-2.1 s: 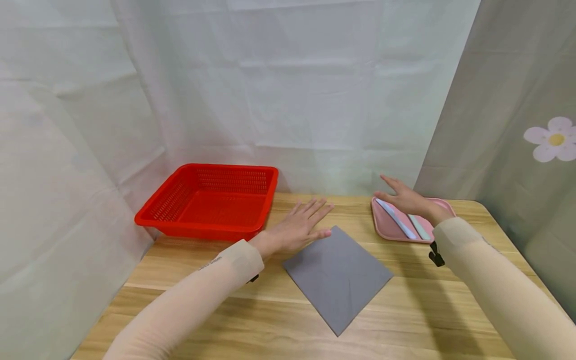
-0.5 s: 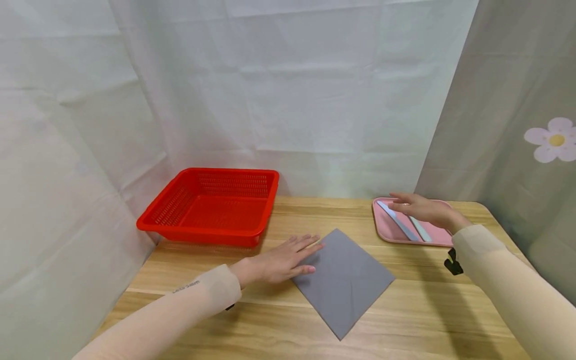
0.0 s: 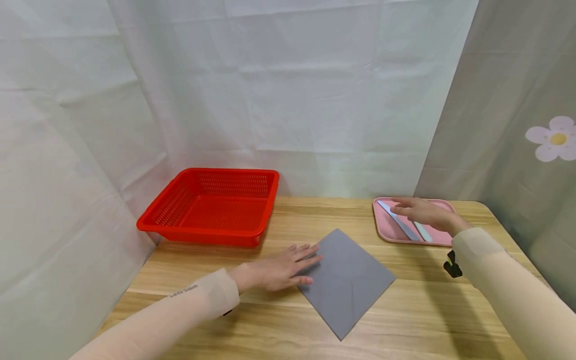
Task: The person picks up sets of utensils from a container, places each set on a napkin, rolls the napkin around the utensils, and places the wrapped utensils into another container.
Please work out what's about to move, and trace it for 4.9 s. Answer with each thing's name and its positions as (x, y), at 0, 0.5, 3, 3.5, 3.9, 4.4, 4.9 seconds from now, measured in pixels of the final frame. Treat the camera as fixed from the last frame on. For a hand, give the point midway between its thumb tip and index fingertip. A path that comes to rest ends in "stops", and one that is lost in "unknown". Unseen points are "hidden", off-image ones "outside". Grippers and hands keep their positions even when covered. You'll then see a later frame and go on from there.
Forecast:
right hand: (383, 206) (389, 207) (392, 222) (392, 221) unknown

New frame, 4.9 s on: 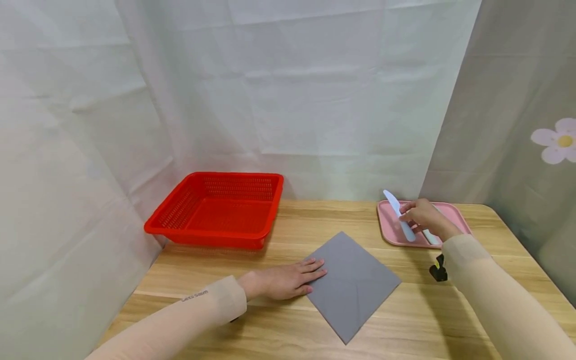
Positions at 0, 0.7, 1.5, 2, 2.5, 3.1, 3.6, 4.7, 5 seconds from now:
pale blue plastic knife: (400, 216) (397, 214) (390, 216) (385, 218) (380, 220) (373, 222) (366, 226) (353, 230) (350, 233)
right hand: (392, 218) (390, 215) (381, 218) (376, 220) (371, 222) (363, 224) (355, 228) (343, 232) (339, 235)

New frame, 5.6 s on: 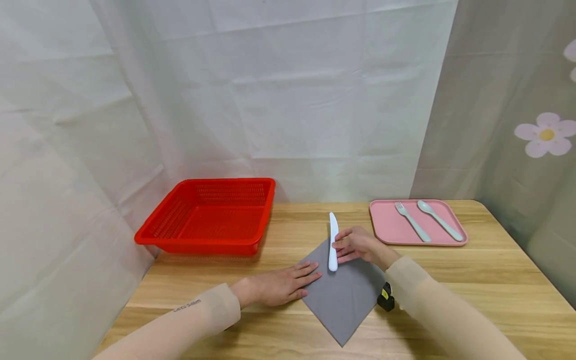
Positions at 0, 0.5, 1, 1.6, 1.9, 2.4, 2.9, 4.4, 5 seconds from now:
pale blue plastic knife: (333, 242) (330, 247) (327, 247) stops
right hand: (323, 244) (319, 249) (317, 251) (317, 254) (317, 254) (318, 253) (325, 243) (340, 230) (349, 224)

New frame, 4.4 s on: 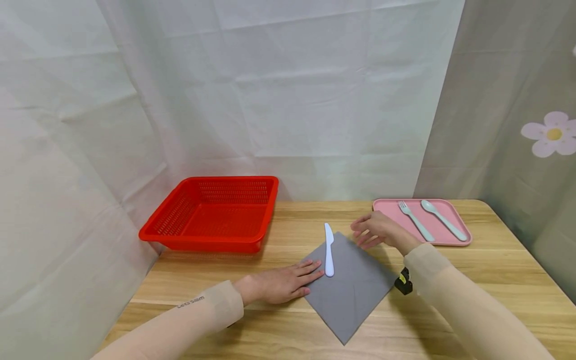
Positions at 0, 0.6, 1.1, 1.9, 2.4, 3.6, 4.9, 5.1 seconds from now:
right hand: (343, 229) (352, 223) (358, 218) (369, 213) (378, 210) (388, 207) (407, 205) (411, 206)

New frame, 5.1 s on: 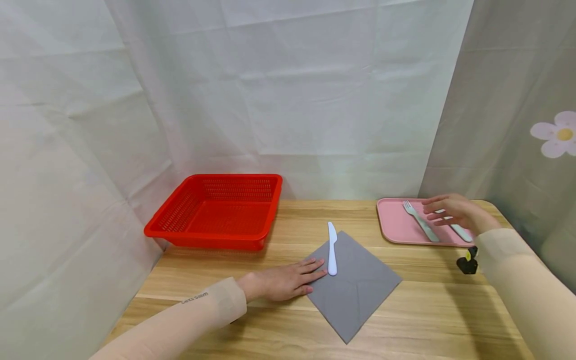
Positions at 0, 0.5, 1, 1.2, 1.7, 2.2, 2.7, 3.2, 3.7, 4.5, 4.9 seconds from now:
pale green plastic fork: (420, 221) (420, 221) (420, 221) (420, 221) (420, 221) (420, 221) (419, 222) (420, 222) (421, 219) (409, 216) (401, 218)
right hand: (416, 206) (421, 209) (419, 214) (417, 215) (413, 219) (413, 219) (413, 222) (413, 224) (414, 220) (401, 216) (392, 218)

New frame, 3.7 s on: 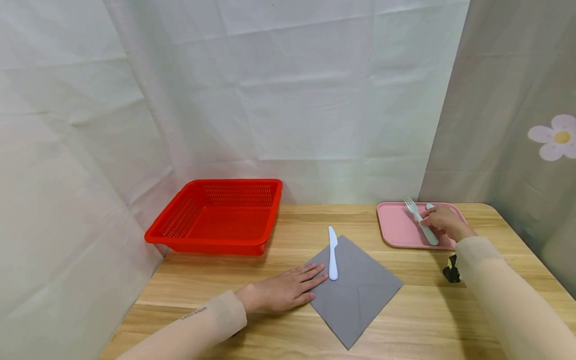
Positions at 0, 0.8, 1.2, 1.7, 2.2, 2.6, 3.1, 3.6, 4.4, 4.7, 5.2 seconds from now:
pale green plastic fork: (421, 222) (409, 219) (401, 221) (392, 224) (385, 226) (380, 228) (370, 229) (363, 233) (354, 240) (352, 241) (349, 244)
right hand: (414, 223) (401, 219) (392, 222) (382, 224) (376, 225) (369, 228) (361, 229) (353, 233) (344, 240) (343, 240) (338, 243)

